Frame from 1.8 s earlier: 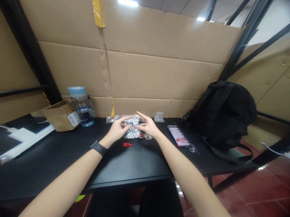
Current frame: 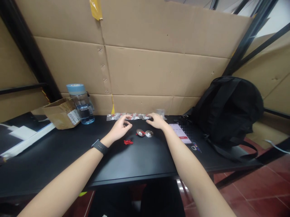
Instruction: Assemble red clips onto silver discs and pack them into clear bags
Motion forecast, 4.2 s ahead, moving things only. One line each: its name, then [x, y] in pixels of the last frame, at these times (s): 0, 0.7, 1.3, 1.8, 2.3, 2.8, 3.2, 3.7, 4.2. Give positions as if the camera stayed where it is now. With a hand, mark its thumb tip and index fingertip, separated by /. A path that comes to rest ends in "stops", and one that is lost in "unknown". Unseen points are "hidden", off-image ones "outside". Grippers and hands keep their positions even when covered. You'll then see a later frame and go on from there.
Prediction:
silver disc: [140, 132] [138, 123] [136, 124] [149, 130] [149, 132] hidden hidden hidden hidden
silver disc: [141, 134] [141, 134] [141, 134] [141, 134] [141, 134] [140, 129] [135, 123] [138, 127] [149, 133]
red clip: hidden [135, 123] [134, 124] [127, 140] [128, 141] hidden hidden hidden hidden
red clip: hidden hidden hidden [140, 132] [140, 132] [139, 131] [135, 122] [133, 131] [128, 141]
left hand: [132, 125]/[132, 119] [134, 125]/[135, 123] [132, 125]/[133, 126] [126, 137]/[127, 139] [128, 137]/[127, 139] [130, 134]/[131, 135] [134, 127]/[134, 126] [129, 132]/[130, 133] [125, 141]/[127, 141]
right hand: [148, 122]/[147, 118] [136, 129]/[135, 119] [135, 129]/[134, 121] [150, 135]/[147, 129] [149, 138]/[147, 131] [140, 135]/[134, 126] [134, 128]/[138, 122] [139, 133]/[137, 123] [151, 138]/[147, 131]

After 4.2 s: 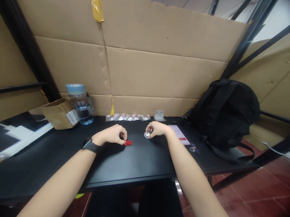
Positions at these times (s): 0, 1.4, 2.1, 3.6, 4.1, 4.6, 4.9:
clear plastic bag: [146, 118] [142, 124] [135, 127] [130, 119] [158, 116] stops
silver disc: hidden hidden [135, 127] [129, 124] [136, 133] stops
left hand: [123, 142]/[126, 142] [129, 135]/[130, 135] [131, 137]/[134, 133] [128, 118]/[127, 119] [128, 122]/[128, 120] [129, 124]/[130, 122] [129, 124]/[130, 122]
right hand: [149, 139]/[146, 132] [145, 124]/[145, 123] [135, 120]/[135, 121] [133, 124]/[129, 123] [163, 122]/[158, 119] [158, 121]/[155, 118] [158, 120]/[156, 118]

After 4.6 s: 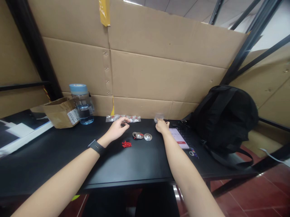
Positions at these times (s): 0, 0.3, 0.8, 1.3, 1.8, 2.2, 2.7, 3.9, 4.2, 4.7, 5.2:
silver disc: [136, 135] [136, 135] [136, 135] [136, 134] [137, 128] [131, 122] [131, 126] [147, 136] [147, 138] hidden hidden
silver disc: [140, 136] [140, 136] [140, 136] [140, 136] [140, 136] [140, 136] [140, 136] [140, 136] [140, 136] [132, 130] [131, 131]
red clip: hidden hidden hidden hidden [139, 129] [130, 125] [129, 128] [128, 138] [127, 143] hidden hidden
left hand: [129, 125]/[130, 123] [129, 126]/[130, 123] [129, 126]/[130, 124] [129, 127]/[130, 126] [131, 128]/[132, 128] [132, 126]/[134, 126] [128, 127]/[129, 129] [130, 136]/[126, 138] [129, 140]/[123, 142] [130, 128]/[131, 129] [131, 131]/[131, 132]
right hand: [158, 124]/[155, 121] [158, 123]/[156, 121] [155, 121]/[154, 119] [141, 138]/[135, 131] [135, 134]/[134, 125] [131, 130]/[131, 120] [130, 132]/[131, 126] [148, 142]/[145, 135] [143, 140]/[141, 133] [134, 131]/[132, 132] [133, 133]/[130, 133]

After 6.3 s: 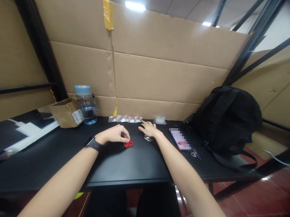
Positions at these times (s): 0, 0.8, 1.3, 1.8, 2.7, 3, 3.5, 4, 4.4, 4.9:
clear plastic bag: [139, 119] [145, 124] [140, 128] [141, 128] [135, 126] [135, 124] [134, 121] [159, 117] [160, 120] [161, 119]
silver disc: hidden hidden hidden [140, 129] [134, 128] [133, 128] [136, 130] [138, 133] stops
left hand: [129, 142]/[130, 142] [131, 137]/[130, 139] [134, 138]/[138, 131] [135, 139]/[137, 135] [134, 125]/[128, 117] [132, 126]/[128, 119] [131, 125]/[128, 120] [133, 129]/[133, 124] stops
right hand: [139, 127]/[140, 126] [144, 128]/[145, 124] [140, 127]/[141, 127] [142, 121]/[142, 123] [137, 127]/[140, 117] [142, 121]/[144, 118] [136, 129]/[134, 128] [157, 123]/[156, 122] [155, 122]/[157, 122] [158, 122]/[160, 122]

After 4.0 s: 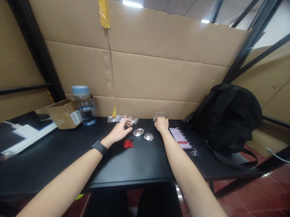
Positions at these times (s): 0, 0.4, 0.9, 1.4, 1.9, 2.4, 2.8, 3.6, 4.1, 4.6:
silver disc: [138, 132] [138, 132] [138, 132] [138, 132] [138, 132] [138, 132] [138, 132] [134, 126] [134, 127] [135, 129]
red clip: hidden hidden hidden hidden hidden hidden [138, 131] [133, 127] [133, 128] [132, 131]
left hand: [132, 128]/[132, 123] [132, 129]/[132, 123] [132, 129]/[133, 124] [132, 129]/[133, 126] [132, 130]/[134, 126] [131, 130]/[134, 127] [131, 130]/[133, 127] [133, 128]/[131, 123] [134, 128]/[134, 130] [130, 133]/[130, 134]
right hand: [156, 122]/[155, 121] [155, 121]/[156, 121] [157, 121]/[159, 121] [155, 121]/[156, 122] [154, 121]/[155, 121] [154, 122]/[157, 121] [152, 125]/[153, 123] [134, 126]/[135, 126] [133, 126]/[135, 126] [134, 136]/[132, 128]

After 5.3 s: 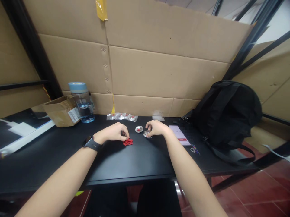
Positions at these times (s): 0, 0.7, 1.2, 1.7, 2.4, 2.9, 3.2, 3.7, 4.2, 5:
silver disc: [139, 129] [139, 129] [139, 129] [134, 131] [135, 129] [133, 125] [133, 125] [137, 125] [147, 132] hidden
red clip: [139, 129] [139, 129] [139, 129] [135, 131] [134, 129] [133, 128] [133, 127] [134, 128] [128, 136] [128, 140]
left hand: [127, 138]/[129, 140] [127, 134]/[130, 136] [127, 134]/[130, 135] [131, 131]/[134, 130] [133, 131]/[133, 128] [133, 128]/[131, 121] [133, 128]/[132, 120] [133, 129]/[132, 122] [127, 138]/[130, 135] [121, 134]/[131, 136]
right hand: [148, 138]/[146, 130] [147, 138]/[147, 132] [143, 132]/[144, 126] [136, 129]/[134, 130] [136, 130]/[131, 129] [131, 134]/[130, 123] [132, 132]/[131, 122] [137, 131]/[135, 122] [148, 137]/[145, 130] [132, 130]/[132, 124]

